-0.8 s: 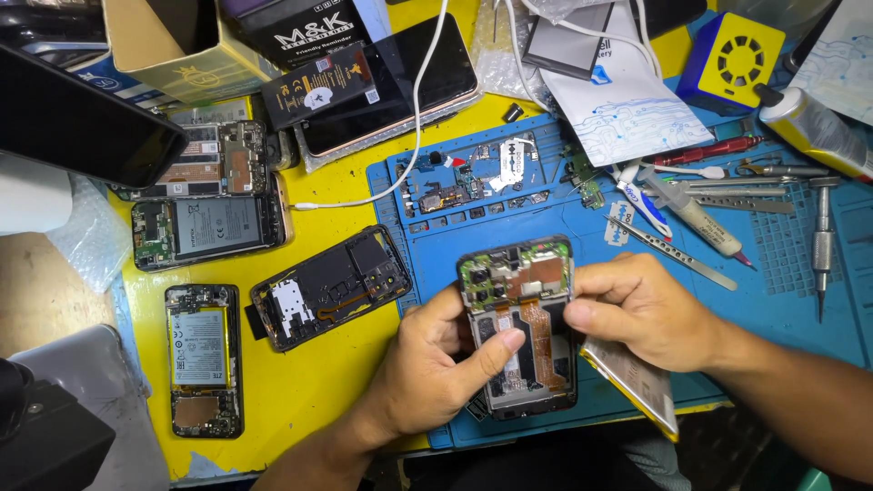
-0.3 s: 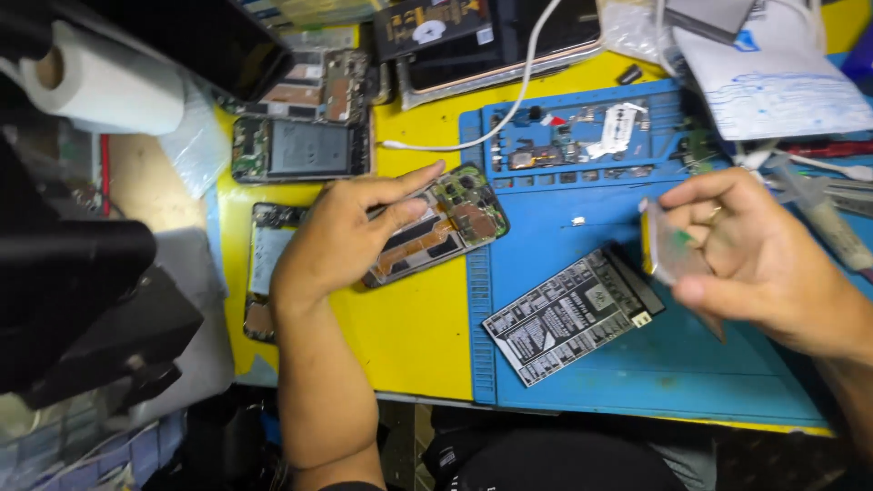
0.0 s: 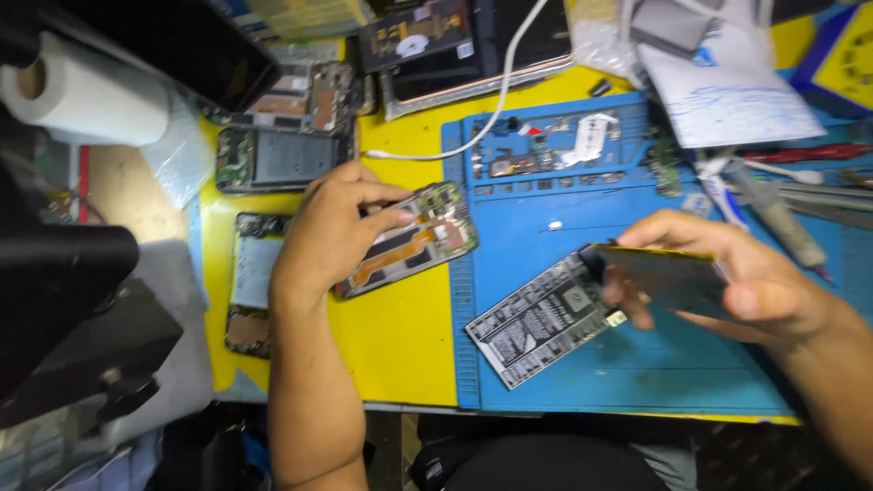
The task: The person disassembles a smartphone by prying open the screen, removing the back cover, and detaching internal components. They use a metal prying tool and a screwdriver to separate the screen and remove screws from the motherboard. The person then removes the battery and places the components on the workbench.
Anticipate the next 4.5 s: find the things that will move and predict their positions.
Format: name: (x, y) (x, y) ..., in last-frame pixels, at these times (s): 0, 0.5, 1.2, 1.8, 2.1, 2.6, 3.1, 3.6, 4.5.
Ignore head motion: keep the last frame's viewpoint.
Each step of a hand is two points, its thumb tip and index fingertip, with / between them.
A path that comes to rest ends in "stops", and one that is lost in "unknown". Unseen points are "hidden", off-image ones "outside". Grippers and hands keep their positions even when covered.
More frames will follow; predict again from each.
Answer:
silver battery with yellow edge: (664, 280) (691, 234) (727, 213) (627, 255) (621, 265) (611, 265) (607, 262) (609, 281) (610, 293)
black battery with white printed label: (548, 318) (548, 318) (547, 199) (556, 270) (557, 276) (558, 276) (565, 269) (593, 276) (595, 288)
left hand: (410, 213)/(410, 189) (579, 296)/(558, 223) (486, 197)/(470, 145) (556, 262)/(575, 221) (559, 261)/(570, 222) (573, 286)/(578, 222) (573, 293)/(581, 226) (596, 305)/(602, 260) (592, 318)/(594, 277)
right hand: (724, 304)/(622, 249) (744, 261)/(646, 187) (746, 240)/(696, 131) (641, 265)/(649, 205) (631, 276)/(630, 210) (621, 279)/(637, 209) (618, 281)/(642, 211) (626, 288)/(630, 228) (627, 301)/(621, 257)

